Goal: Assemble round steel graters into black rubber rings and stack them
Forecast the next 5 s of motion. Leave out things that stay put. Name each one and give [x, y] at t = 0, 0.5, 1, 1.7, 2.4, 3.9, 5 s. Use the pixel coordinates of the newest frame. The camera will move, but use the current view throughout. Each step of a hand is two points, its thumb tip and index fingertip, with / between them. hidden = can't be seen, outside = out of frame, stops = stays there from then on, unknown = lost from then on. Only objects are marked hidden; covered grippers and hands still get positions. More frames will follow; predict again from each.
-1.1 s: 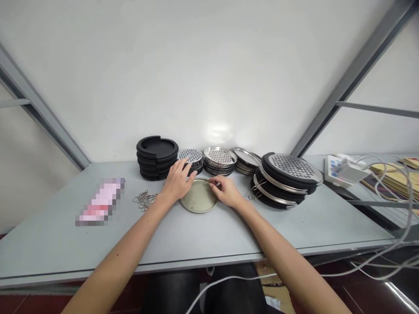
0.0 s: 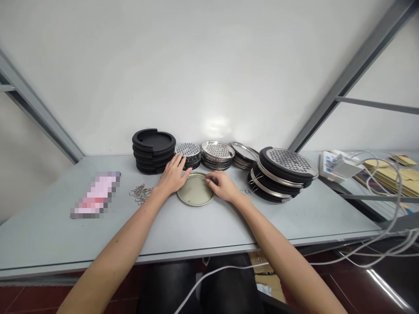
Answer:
small perforated steel disc: [188, 149] [188, 148] [190, 149] [202, 162] [203, 172] [195, 187] [193, 189]
left hand: [190, 169]/[187, 157] [190, 167]/[186, 153] [187, 162]/[186, 148] [186, 168]/[197, 158] [195, 180]/[205, 171] [188, 208]/[190, 171] [188, 210]/[191, 175]
right hand: [208, 180]/[205, 180] [208, 180]/[205, 181] [209, 179]/[205, 178] [215, 170]/[223, 152] [214, 172]/[210, 171] [209, 181]/[206, 178] [208, 186]/[204, 179]

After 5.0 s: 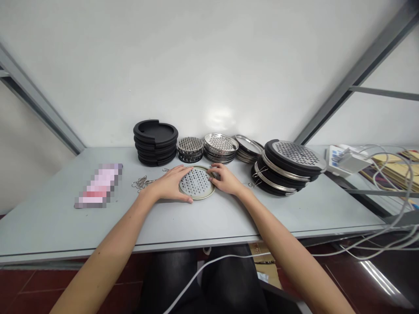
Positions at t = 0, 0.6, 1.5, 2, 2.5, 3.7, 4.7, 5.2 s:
shallow round metal tray: [197, 183] [198, 183] [200, 182] [200, 182] [201, 182] [204, 189] stops
small perforated steel disc: [195, 182] [197, 182] [199, 181] [200, 182] [200, 181] [203, 190] stops
left hand: [190, 203]/[193, 168] [192, 201]/[192, 167] [195, 200]/[193, 169] [196, 199]/[194, 170] [197, 200]/[194, 169] [200, 210]/[201, 174] stops

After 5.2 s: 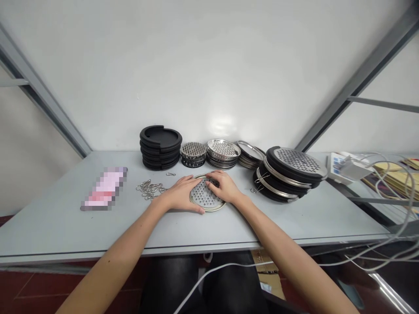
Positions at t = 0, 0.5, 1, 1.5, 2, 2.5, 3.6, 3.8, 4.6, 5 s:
left hand: [203, 214]/[202, 179] [204, 213]/[202, 180] [204, 213]/[202, 180] [203, 213]/[203, 177] [202, 213]/[200, 171] [201, 212]/[200, 173] stops
right hand: [207, 183]/[204, 176] [206, 183]/[203, 176] [208, 182]/[203, 177] [207, 183]/[204, 178] [205, 183]/[204, 180] [204, 184]/[203, 180] [211, 175]/[207, 178] [210, 176]/[207, 179] stops

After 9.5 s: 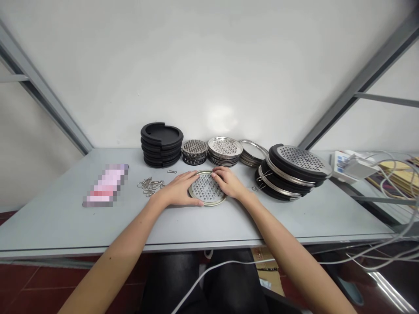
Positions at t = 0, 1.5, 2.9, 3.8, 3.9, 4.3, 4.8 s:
right hand: [212, 174]/[210, 178] [213, 174]/[211, 177] [225, 164]/[224, 159] [226, 164]/[224, 157] [226, 164]/[224, 157] stops

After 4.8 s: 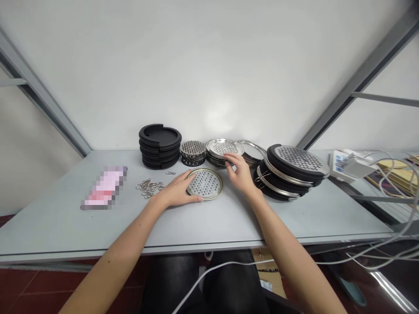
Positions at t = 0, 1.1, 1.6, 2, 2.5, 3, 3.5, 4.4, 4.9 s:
shallow round metal tray: hidden [204, 185] [206, 188] [207, 195] [207, 195] [207, 195] [207, 195] hidden hidden
small perforated steel disc: hidden [204, 185] [206, 188] [207, 196] [207, 196] [207, 196] [207, 196] hidden hidden
rimmed steel grater lid: [225, 147] [227, 145] [217, 145] [209, 157] [207, 168] [206, 173] [207, 180] [207, 187] [208, 188]
right hand: [227, 163]/[221, 157] [232, 159]/[226, 157] [233, 157]/[231, 153] [232, 157]/[229, 156] [229, 158]/[224, 151] [222, 164]/[217, 159] [218, 172]/[213, 168] [214, 180]/[212, 173] [215, 179]/[214, 174]

